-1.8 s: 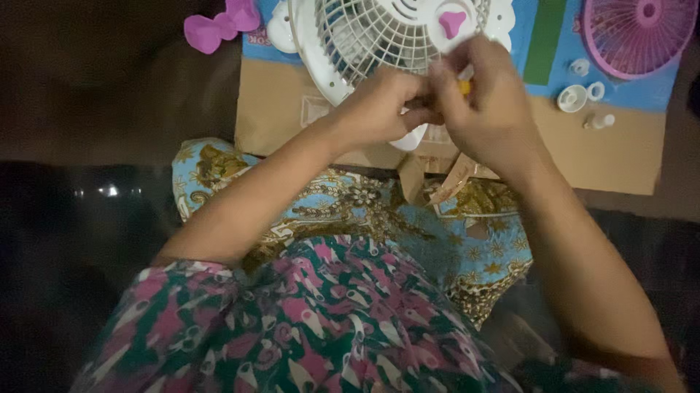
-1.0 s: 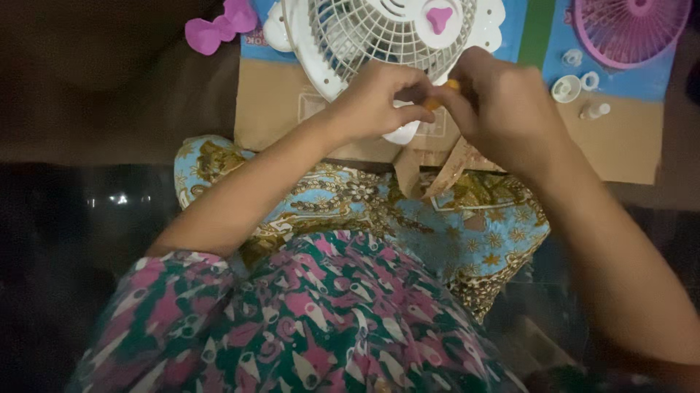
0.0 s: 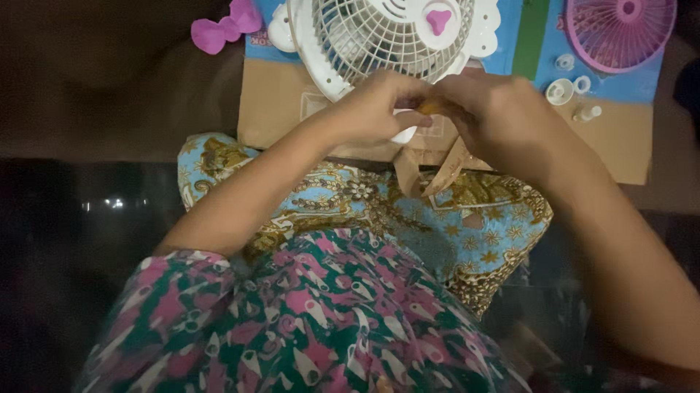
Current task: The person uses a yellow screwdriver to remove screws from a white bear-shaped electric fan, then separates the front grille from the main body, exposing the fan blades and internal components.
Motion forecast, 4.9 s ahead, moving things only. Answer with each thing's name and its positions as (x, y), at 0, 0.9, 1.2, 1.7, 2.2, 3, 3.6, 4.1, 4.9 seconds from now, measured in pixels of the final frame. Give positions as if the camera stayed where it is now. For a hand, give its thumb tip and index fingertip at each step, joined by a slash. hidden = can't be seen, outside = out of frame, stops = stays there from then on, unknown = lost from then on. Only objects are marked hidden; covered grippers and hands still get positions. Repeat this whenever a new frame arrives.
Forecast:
yellow screwdriver: (430, 107) (435, 100) (442, 97) (449, 90) (446, 93) (442, 98) (449, 93) (443, 91) hidden
left hand: (426, 126)/(432, 109) (432, 131)/(419, 104) (437, 120)/(434, 97) (437, 119)/(438, 89) (432, 122)/(435, 99) (437, 120)/(439, 89) (432, 122)/(430, 94) (432, 120)/(424, 95) (431, 126)/(434, 94)
right hand: (441, 111)/(432, 93) (433, 107)/(454, 95) (428, 116)/(459, 84) (432, 99)/(467, 70) (433, 101)/(465, 78) (423, 115)/(434, 84) (435, 103)/(466, 89) (425, 109)/(454, 73) (436, 110)/(435, 89)

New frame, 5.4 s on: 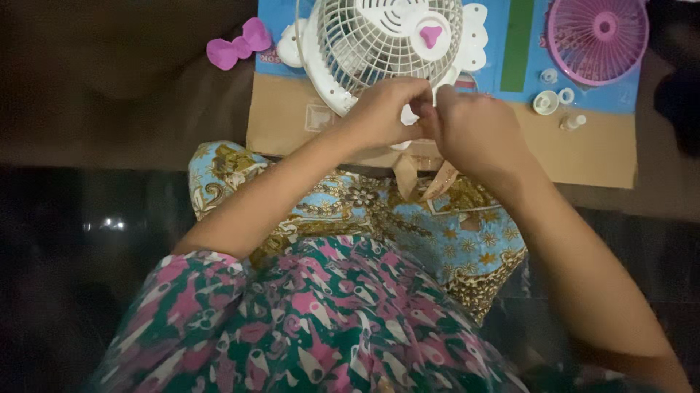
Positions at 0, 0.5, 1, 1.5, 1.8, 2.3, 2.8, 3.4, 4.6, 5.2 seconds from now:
yellow screwdriver: hidden hidden (523, 70) (513, 13) (491, 66) (481, 106) (420, 112) (402, 86) (406, 64) (402, 75)
white bear-shaped electric fan: (383, 46) (383, 46) (392, 40) (395, 41) (383, 27) (378, 29) (376, 17) stops
left hand: (431, 127)/(422, 105) (429, 127)/(422, 106) (381, 140)/(361, 121) (356, 100)/(344, 88) (306, 38)/(303, 32) (318, 55)/(279, 26) (361, 91)/(362, 79) (361, 88)/(360, 77) (401, 91)/(407, 68) (405, 88)/(411, 75)
right hand: (426, 108)/(441, 104) (420, 109)/(440, 103) (521, 85)/(509, 83) (484, 32)/(494, 31) (459, 86)/(476, 89) (485, 118)/(483, 135) (425, 126)/(448, 120) (401, 87)/(419, 76) (392, 74)/(411, 59) (403, 75)/(421, 70)

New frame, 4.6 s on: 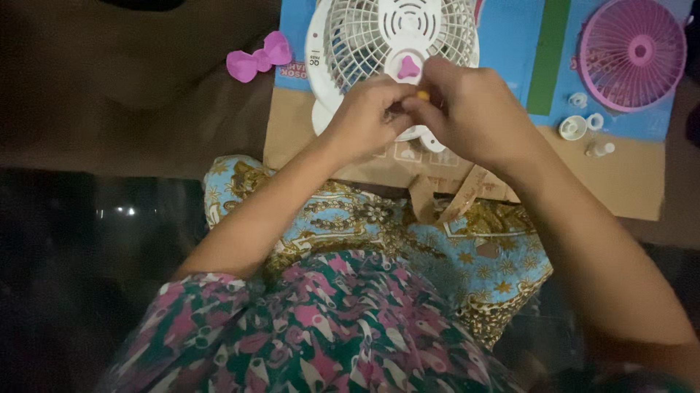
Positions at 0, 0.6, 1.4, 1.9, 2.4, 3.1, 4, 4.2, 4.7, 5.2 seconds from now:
yellow screwdriver: (420, 97) (416, 106) (409, 106) (417, 107) (416, 102) hidden hidden hidden hidden hidden
left hand: (415, 121)/(421, 99) (418, 118)/(425, 106) (413, 126)/(406, 110) (418, 125)/(415, 98) (421, 119)/(412, 100) (418, 109)/(410, 93) (407, 108)/(410, 96) (410, 110)/(414, 72) (410, 111)/(408, 100) (412, 109)/(414, 92)
right hand: (407, 108)/(425, 93) (417, 107)/(436, 103) (424, 112)/(419, 104) (433, 108)/(434, 101) (422, 97)/(433, 93) (443, 35)/(421, 82) (397, 47)/(404, 87) (433, 38)/(415, 68) (430, 40)/(415, 69) (418, 40)/(410, 75)

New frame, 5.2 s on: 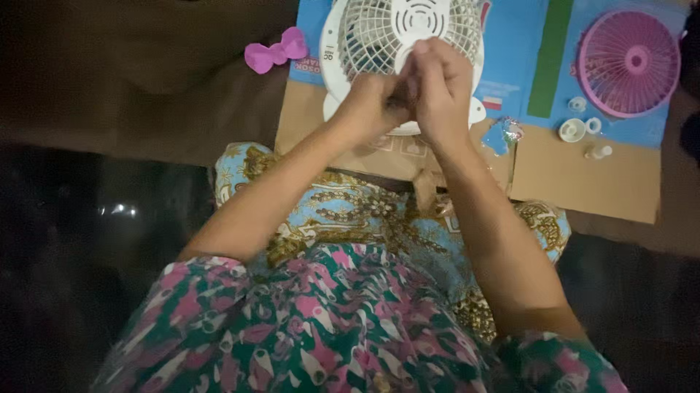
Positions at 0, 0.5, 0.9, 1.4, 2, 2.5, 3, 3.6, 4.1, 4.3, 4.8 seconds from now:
left hand: (414, 111)/(417, 95) (415, 118)/(413, 107) (415, 118)/(412, 98) (415, 115)/(416, 95) (420, 107)/(412, 95) (409, 116)/(411, 94) (412, 118)/(412, 108) (411, 113)/(410, 101) (414, 120)/(409, 97) (413, 114)/(409, 97) (414, 95)/(402, 69)
right hand: (424, 44)/(415, 77) (407, 60)/(408, 92) (418, 56)/(412, 85) (425, 49)/(416, 79) (442, 43)/(433, 73) (408, 68)/(407, 95) (417, 59)/(429, 98) (411, 58)/(416, 95) (430, 54)/(432, 88) (424, 53)/(416, 83) (425, 106)/(423, 104)

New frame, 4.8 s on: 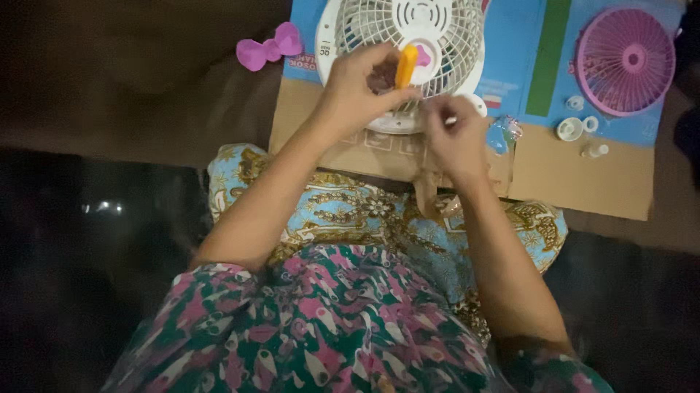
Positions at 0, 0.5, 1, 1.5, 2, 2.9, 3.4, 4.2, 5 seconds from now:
yellow screwdriver: (405, 70) (393, 59) (402, 62) (469, 121) (467, 127) (467, 130) (466, 130) (466, 133) (559, 150)
left hand: (418, 97)/(406, 69) (409, 81)/(397, 52) (415, 90)/(409, 62) (413, 129)/(409, 109) (415, 146)/(401, 134) (416, 143)/(408, 128) (413, 142)/(411, 135) (413, 141)/(405, 128) (472, 132)/(467, 124)
right hand: (429, 106)/(426, 104) (402, 126)/(412, 128) (433, 113)/(429, 114) (444, 121)/(444, 117) (447, 127)/(443, 125) (451, 127)/(444, 128) (451, 127)/(447, 124) (449, 130)/(442, 130) (540, 140)/(534, 134)

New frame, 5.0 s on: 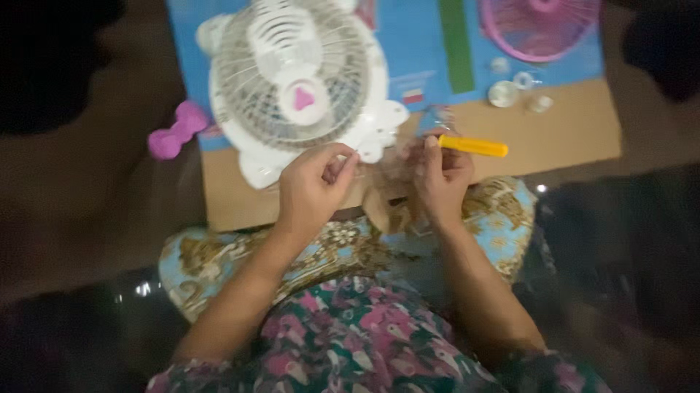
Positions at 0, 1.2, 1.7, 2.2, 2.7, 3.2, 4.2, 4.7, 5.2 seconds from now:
yellow screwdriver: (454, 143) (548, 124) (487, 133) (305, 170) (253, 172) (248, 165) (264, 162) (380, 141) (401, 134)
white bear-shaped electric fan: (297, 83) (297, 83) (297, 83) (297, 83) (297, 83) (297, 83) (297, 83) (278, 94) (277, 91)
left hand: (355, 162)/(349, 155) (418, 157)/(417, 146) (232, 174)/(216, 159) (238, 180)/(227, 163) (241, 177)/(233, 161) (248, 178)/(239, 160) (250, 178)/(239, 160) (239, 179)/(233, 162) (216, 163)/(214, 142)
right hand: (432, 140)/(427, 134) (540, 109)/(524, 104) (466, 124)/(461, 122) (283, 177)/(281, 167) (233, 181)/(232, 170) (231, 176)/(234, 167) (249, 175)/(244, 166) (357, 126)/(353, 124) (390, 120)/(369, 133)

